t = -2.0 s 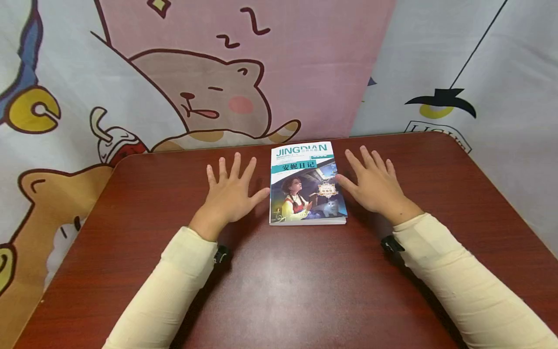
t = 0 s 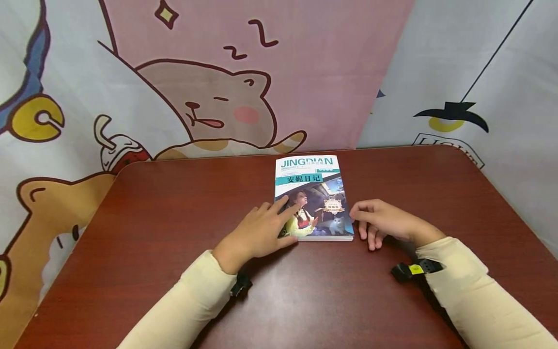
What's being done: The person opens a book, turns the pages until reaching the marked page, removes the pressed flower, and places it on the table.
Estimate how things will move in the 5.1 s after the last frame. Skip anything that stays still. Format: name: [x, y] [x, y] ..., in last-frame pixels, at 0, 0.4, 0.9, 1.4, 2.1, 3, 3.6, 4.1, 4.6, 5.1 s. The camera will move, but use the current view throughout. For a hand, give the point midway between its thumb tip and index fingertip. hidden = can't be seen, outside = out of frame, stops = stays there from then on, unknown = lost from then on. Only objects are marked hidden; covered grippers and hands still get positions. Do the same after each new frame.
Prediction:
left hand: [307, 221] [307, 220] [300, 219] [297, 220] [305, 221] [306, 220] [310, 217] [311, 212] [310, 206] [315, 210]

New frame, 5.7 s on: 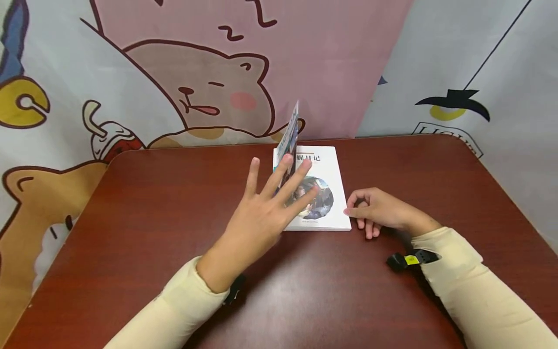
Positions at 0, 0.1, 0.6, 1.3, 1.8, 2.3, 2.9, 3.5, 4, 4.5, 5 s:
paperback book with teal and white illustrated cover: [309, 184] [308, 185] [305, 185] [283, 186] stops
left hand: [304, 199] [301, 199] [281, 185] [270, 202] [278, 213] [299, 214] [312, 216] [312, 216] [311, 214] [310, 214] [312, 220]

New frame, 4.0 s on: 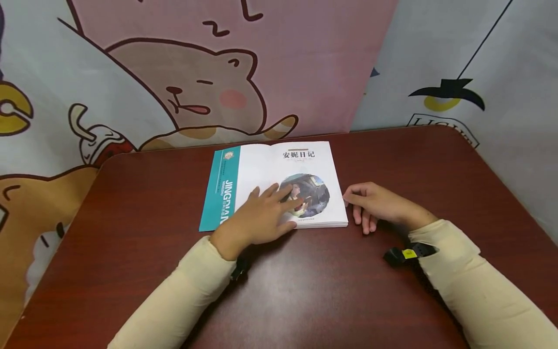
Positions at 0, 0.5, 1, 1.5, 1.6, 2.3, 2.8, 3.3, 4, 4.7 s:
left hand: [306, 212] [305, 211] [307, 218] [309, 207] [308, 204] [309, 194] [304, 202] [298, 201] stops

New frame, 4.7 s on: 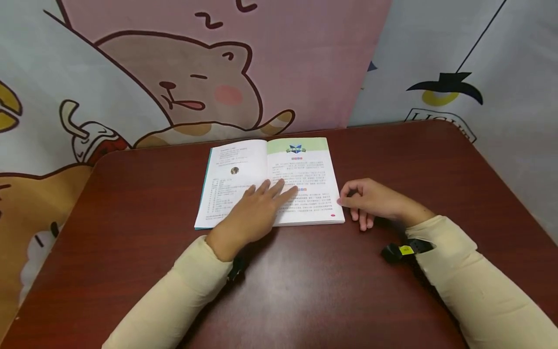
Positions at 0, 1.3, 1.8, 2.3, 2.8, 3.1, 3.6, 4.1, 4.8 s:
left hand: [291, 198] [303, 208] [302, 208] [302, 212] [305, 206] [306, 200] [308, 189] [300, 196] [293, 198]

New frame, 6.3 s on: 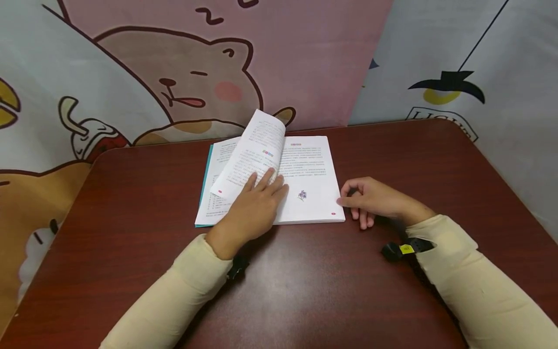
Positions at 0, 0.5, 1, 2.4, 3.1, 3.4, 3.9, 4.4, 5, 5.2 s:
left hand: [286, 193] [285, 194] [295, 199] [301, 203] [303, 208] [302, 207] [304, 196] [303, 194] [295, 196] [293, 195]

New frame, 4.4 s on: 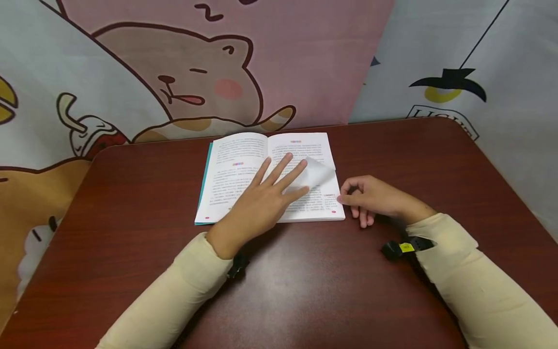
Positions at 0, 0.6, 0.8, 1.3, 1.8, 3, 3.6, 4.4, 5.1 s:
left hand: [303, 193] [295, 194] [293, 193] [288, 187] [282, 187] [301, 202] unknown

